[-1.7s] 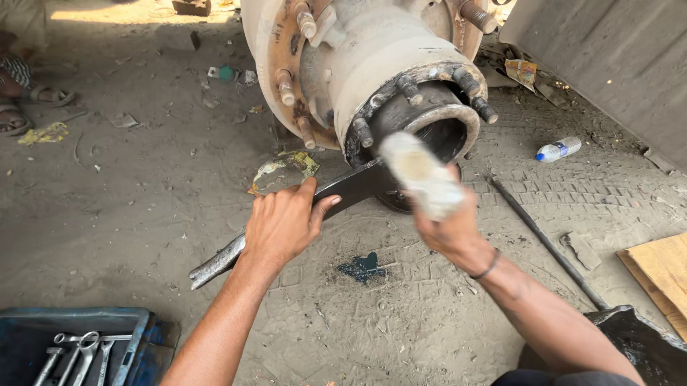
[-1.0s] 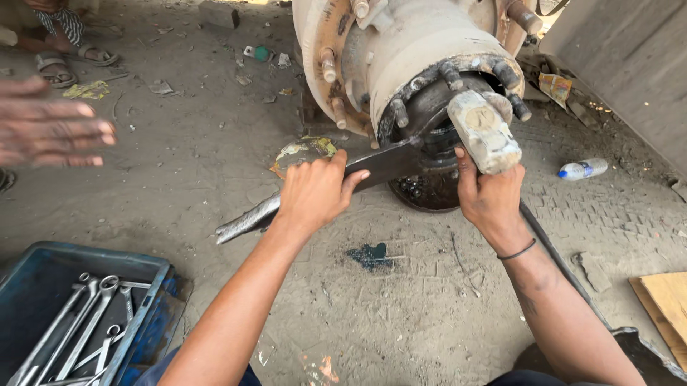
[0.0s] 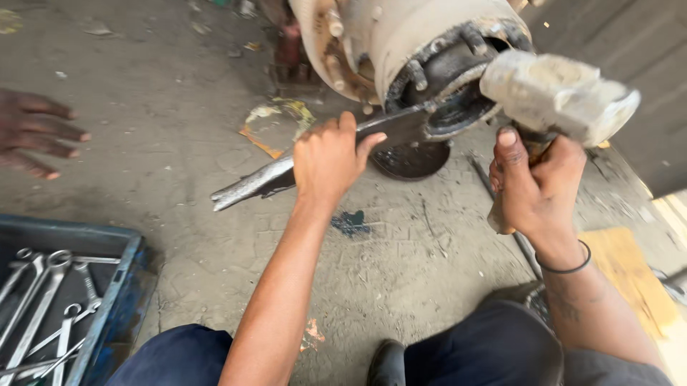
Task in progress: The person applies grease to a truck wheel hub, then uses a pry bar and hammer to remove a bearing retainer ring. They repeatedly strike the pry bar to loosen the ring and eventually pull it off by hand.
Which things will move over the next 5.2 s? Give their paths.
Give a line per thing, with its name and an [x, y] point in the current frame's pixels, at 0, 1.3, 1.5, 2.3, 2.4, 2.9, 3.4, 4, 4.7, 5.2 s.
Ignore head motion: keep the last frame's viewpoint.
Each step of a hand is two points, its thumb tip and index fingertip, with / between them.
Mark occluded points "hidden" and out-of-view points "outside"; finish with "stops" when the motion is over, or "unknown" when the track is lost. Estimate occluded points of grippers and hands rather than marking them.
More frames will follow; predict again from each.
small sledgehammer with wooden handle: [545, 123] [202, 138] [199, 180] [378, 176] [416, 153] [340, 181] [287, 203] [270, 267] [279, 279] [279, 279]
large steel hub spanner with ring socket and flat handle: [370, 135] [373, 128] [390, 132] [372, 135] [374, 132] [452, 139] [415, 167] [441, 167] [407, 162] [396, 166]
left hand: [383, 136]/[343, 137] [381, 130]/[376, 117] [398, 137]/[367, 130] [375, 136]/[345, 126] [372, 141]/[351, 127] [323, 220]/[325, 223] [275, 249]/[284, 239] [266, 288]/[250, 291] [383, 203]/[344, 173] [375, 192]/[342, 171]
right hand: [500, 128]/[501, 148] [275, 179]/[294, 157] [244, 197]/[271, 175] [366, 204]/[373, 189] [402, 185]/[395, 173] [440, 128]/[499, 127] [467, 66]/[515, 82] [460, 67]/[508, 86] [434, 67]/[489, 88] [471, 108]/[514, 94]

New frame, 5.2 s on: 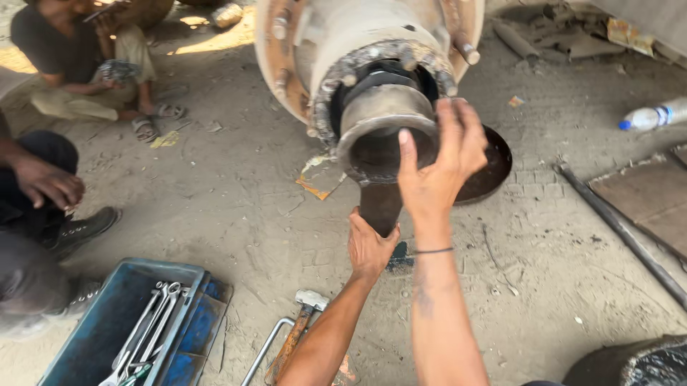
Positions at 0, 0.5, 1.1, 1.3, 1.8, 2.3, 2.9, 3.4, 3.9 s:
large steel hub spanner with ring socket and flat handle: [381, 198] [349, 194] [307, 164] [302, 153] [306, 153] [311, 163] [332, 177] [333, 178] [336, 181]
left hand: [396, 226]/[358, 209] [331, 233]/[307, 197] [259, 206]/[268, 138] [259, 199]/[270, 127] [257, 191]/[272, 124] [270, 206]/[274, 145] [305, 230]/[303, 171] [306, 227]/[301, 173] [308, 220]/[297, 167]
right hand: [402, 130]/[446, 103] [445, 140]/[462, 135] [420, 142]/[443, 137] [419, 134]/[447, 125] [435, 134]/[473, 108] [436, 107]/[472, 70] [440, 100]/[462, 51] [461, 89]/[501, 41] unknown

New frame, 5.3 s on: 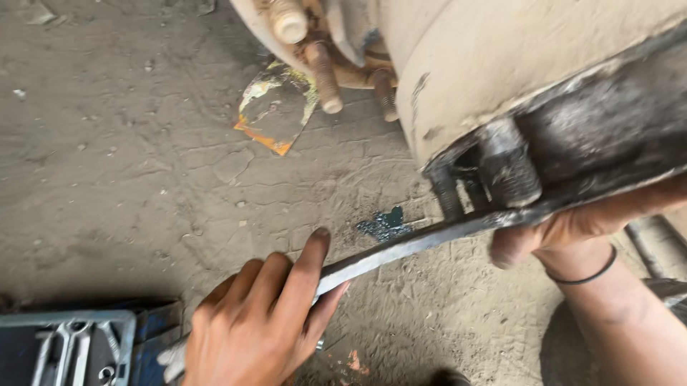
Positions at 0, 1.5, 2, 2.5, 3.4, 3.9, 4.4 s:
small sledgehammer with wooden handle: [301, 339] [301, 339] [295, 298] hidden hidden hidden outside
large steel hub spanner with ring socket and flat handle: [429, 236] [238, 269] [381, 124] [379, 112] [381, 129] [385, 135] [380, 136]
left hand: [335, 286]/[313, 231] [252, 300]/[196, 308] [303, 314]/[287, 321] outside unknown

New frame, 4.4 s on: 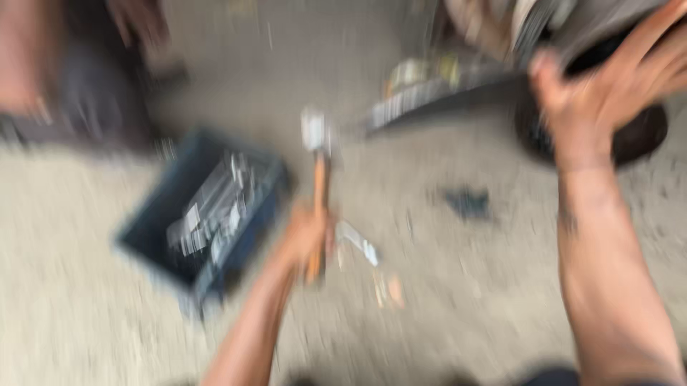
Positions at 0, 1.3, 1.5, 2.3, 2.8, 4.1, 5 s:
small sledgehammer with wooden handle: [320, 182] [296, 231] [337, 269] [370, 295] hidden hidden hidden
large steel hub spanner with ring socket and flat handle: [499, 88] [496, 97] [487, 97] [501, 123] [484, 129] outside outside
left hand: [342, 209]/[336, 220] [315, 262]/[315, 268] [345, 289]/[340, 301] [402, 207]/[369, 185] [446, 140]/[410, 136] outside outside
right hand: [544, 59]/[668, 5] [528, 58]/outside [522, 63]/[653, 7] [486, 91]/[564, 22] [488, 95]/[549, 24] [574, 66]/outside [491, 93]/[641, 47]

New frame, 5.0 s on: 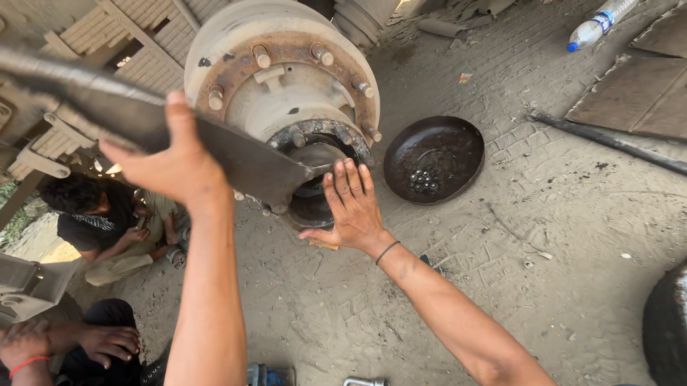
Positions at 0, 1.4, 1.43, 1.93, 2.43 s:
large steel hub spanner with ring socket and flat handle: [209, 145] [202, 210] [202, 210] [215, 216] [213, 219]
left hand: [178, 94]/[110, 108] [130, 197]/[106, 202] [131, 199]/[108, 204] [144, 216]/[122, 224] [155, 220]/[141, 218]
right hand: [302, 237]/[332, 172] [308, 218]/[302, 177] [308, 218]/[301, 177] [311, 203]/[307, 157] [295, 212]/[310, 154]

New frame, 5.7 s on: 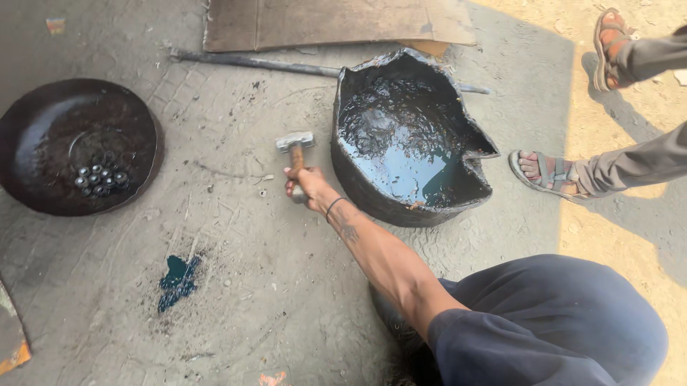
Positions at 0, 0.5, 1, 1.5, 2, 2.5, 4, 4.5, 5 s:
small sledgehammer with wooden handle: [296, 161] [340, 154] [438, 153] [330, 138] [159, 126] [206, 105] outside hidden hidden
black cut-open tub of oil: [410, 142] [439, 143] [457, 175] stops
right hand: [274, 163]/[279, 169] [326, 158]/[328, 163] [433, 137]/[428, 146] [321, 128]/[318, 125] [173, 116]/[186, 136] [241, 56]/[267, 99] outside unknown

